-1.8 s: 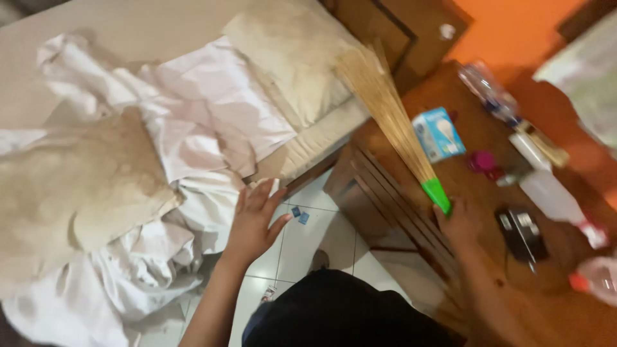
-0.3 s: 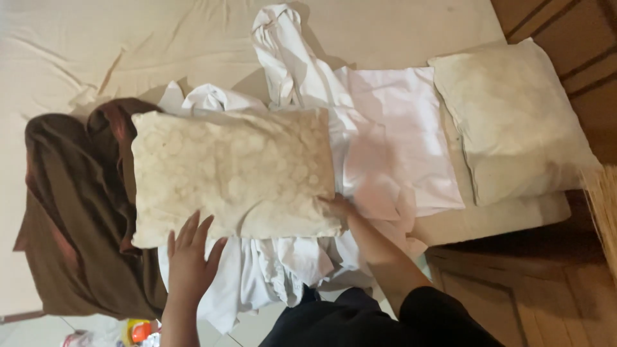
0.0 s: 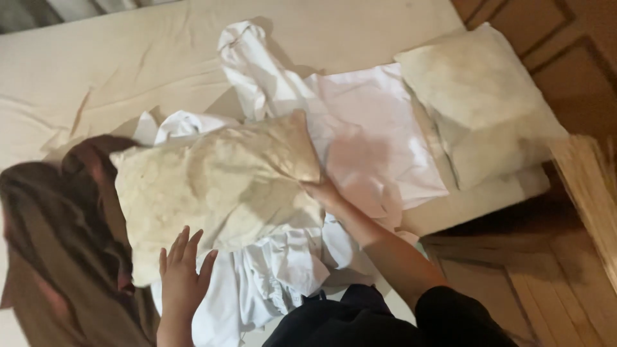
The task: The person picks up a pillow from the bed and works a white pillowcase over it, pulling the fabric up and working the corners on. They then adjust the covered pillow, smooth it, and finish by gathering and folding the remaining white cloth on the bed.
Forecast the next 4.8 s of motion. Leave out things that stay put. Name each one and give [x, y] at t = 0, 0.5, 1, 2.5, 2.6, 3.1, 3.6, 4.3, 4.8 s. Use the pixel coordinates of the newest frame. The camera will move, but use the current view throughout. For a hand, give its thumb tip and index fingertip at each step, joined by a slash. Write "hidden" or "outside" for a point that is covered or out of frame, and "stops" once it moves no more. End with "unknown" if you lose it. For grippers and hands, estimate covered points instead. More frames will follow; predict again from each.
stick broom with green handle: [593, 198] [593, 198] [604, 251] [441, 132] [345, 204] [319, 221] [394, 198] [406, 183] [416, 167]
stained beige pillow: [220, 193] [386, 186] [386, 186] [326, 171] [328, 171] [337, 170] [322, 177] [305, 169] [302, 175]
left hand: [214, 252]/[199, 232] [322, 228]/[320, 203] [406, 227]/[411, 202] [265, 225]/[264, 235] [266, 226]/[264, 237] [267, 227]/[266, 230] [264, 227]/[264, 236] [263, 232]/[267, 246] [275, 236]/[283, 249]
right hand: [301, 184]/[303, 179] [467, 185]/[475, 179] [557, 329]/outside [390, 219]/[399, 217] [374, 228]/[381, 220] [357, 248]/[362, 233] [425, 245]/[428, 244] [407, 231]/[412, 234] [399, 212]/[405, 220]

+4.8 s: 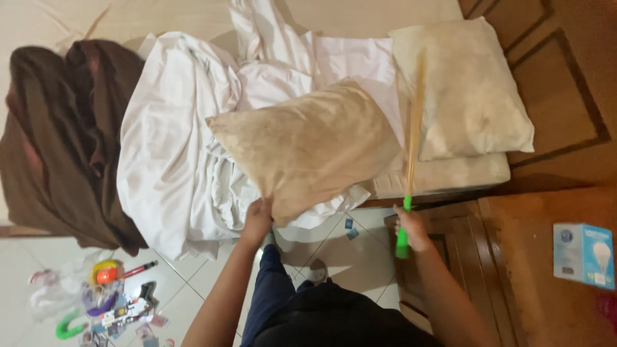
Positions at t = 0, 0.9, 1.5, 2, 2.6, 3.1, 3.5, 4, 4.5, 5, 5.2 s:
stick broom with green handle: [413, 154] outside [165, 141] [265, 141] [239, 147] [220, 172] [200, 201] [245, 151] [217, 209] [209, 200] [293, 152]
stained beige pillow: [307, 147] [209, 180] [182, 165] stops
left hand: [269, 196]/[274, 212] [89, 228]/[117, 225] [78, 239]/[87, 237] [133, 208]/[134, 209] [161, 229]/[160, 230] [148, 236]/[147, 236] [128, 231]/[128, 230] [121, 224]/[122, 225] [116, 197]/[117, 196] [138, 167]/[139, 167] [155, 158]/[156, 158]
right hand: [393, 209]/[397, 219] [243, 64]/[248, 55] [247, 180]/[247, 164] [315, 173]/[310, 155] [298, 169]/[299, 160] [283, 190]/[281, 180] [281, 205]/[275, 196] [311, 168]/[309, 164] [289, 209]/[294, 208] [282, 218]/[290, 216] [333, 211]/[339, 209]

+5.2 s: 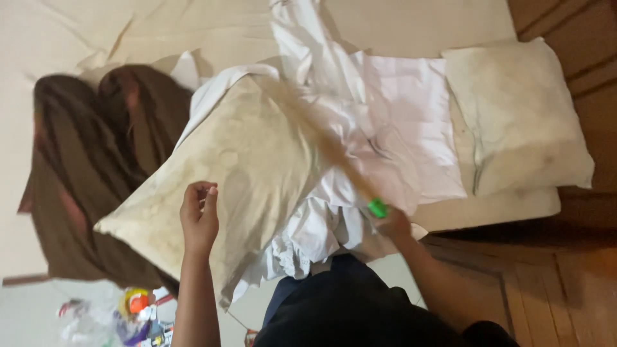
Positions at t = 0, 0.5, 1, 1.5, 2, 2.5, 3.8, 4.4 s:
stick broom with green handle: [333, 156] [431, 135] [263, 155] stops
white pillowcase: [342, 164] [342, 164] [344, 167] [366, 113] [444, 110] [465, 98] [128, 195] [134, 190]
left hand: [213, 189]/[212, 187] [259, 177]/[258, 173] [301, 174]/[295, 170] [330, 143]/[323, 137] [397, 129]/[397, 83] [364, 172]/[357, 148] [194, 249]/[165, 240] [157, 248]/[152, 249]
right hand: [376, 216]/[381, 212] [421, 186]/[442, 173] [355, 152]/[363, 161] [386, 70]/[383, 64] [473, 60]/[462, 54] unknown

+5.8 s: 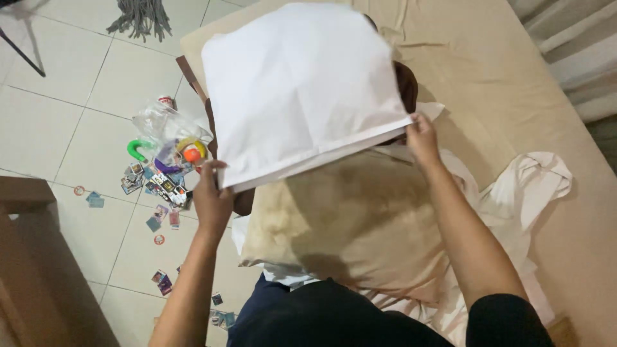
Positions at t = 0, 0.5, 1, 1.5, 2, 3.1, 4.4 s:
stained beige pillow: [352, 222] [352, 222] [359, 235] [439, 277] [425, 295] [343, 274] [361, 243]
white pillowcase: [304, 92] [279, 115] [281, 116] [302, 124] [293, 131] [291, 125] [316, 134]
left hand: [223, 186]/[221, 165] [255, 204]/[253, 187] [258, 145]/[253, 143] [291, 140]/[279, 148] [298, 158]/[288, 167] [308, 161]/[301, 168] [268, 204]/[267, 189]
right hand: [409, 121]/[405, 120] [352, 185]/[371, 158] [382, 198]/[393, 197] [470, 306]/[478, 296] [406, 252]/[429, 252] [339, 225]/[332, 222] [433, 206]/[414, 197]

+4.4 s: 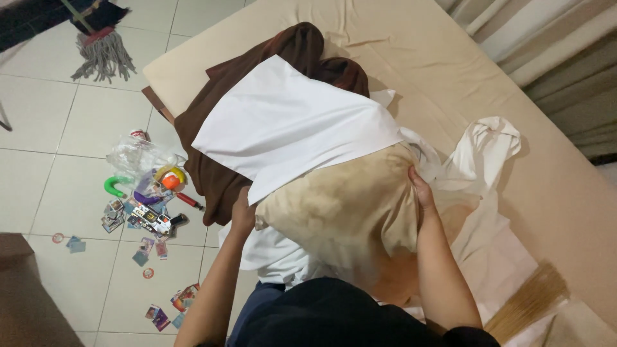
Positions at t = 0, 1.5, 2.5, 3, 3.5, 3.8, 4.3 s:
stained beige pillow: [352, 212] [374, 210] [336, 227] [334, 237] [336, 251] [351, 228] [368, 242]
white pillowcase: [289, 125] [275, 126] [254, 155] [254, 171] [257, 179] [267, 166] [317, 139]
left hand: [258, 201]/[254, 188] [314, 173]/[310, 157] [284, 208]/[279, 196] [309, 201]/[308, 200] [312, 223]/[311, 219] [315, 203]/[312, 199] [324, 188]/[324, 174]
right hand: [410, 166]/[392, 164] [357, 210]/[346, 177] [308, 227]/[315, 200] [347, 216]/[353, 198] [324, 219]/[336, 212] [362, 207]/[363, 204] [347, 239]/[355, 231]

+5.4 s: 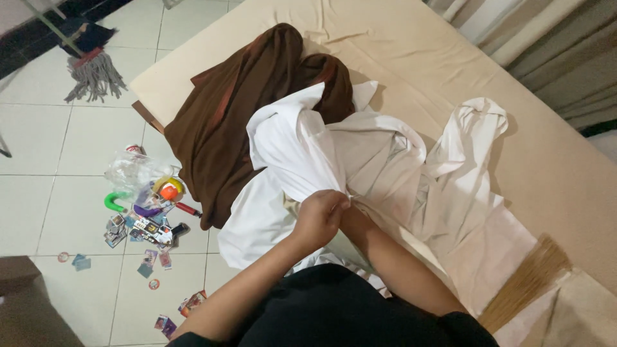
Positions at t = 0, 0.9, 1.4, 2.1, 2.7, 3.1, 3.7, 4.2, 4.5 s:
stained beige pillow: [357, 231] [339, 215] [352, 222] [354, 218] [358, 232] [363, 230] [373, 230] [376, 182] [372, 177]
white pillowcase: [294, 145] [272, 133] [279, 154] [302, 138] [290, 145] [304, 149] [304, 159] [308, 121] [306, 124]
left hand: [337, 204]/[340, 201] [311, 135]/[313, 125] [340, 187]/[338, 185] [300, 178]/[303, 168] [337, 183]/[333, 178] [347, 201]/[346, 189] [365, 209]/[362, 207] [318, 192]/[317, 175] [308, 184]/[302, 175]
right hand: [320, 201]/[315, 199] [318, 231]/[314, 201] [325, 228]/[318, 199] [344, 212]/[348, 198] [352, 214]/[352, 200] [362, 201]/[359, 192] [381, 192]/[375, 187] [376, 207]/[389, 186] [355, 237]/[367, 206]

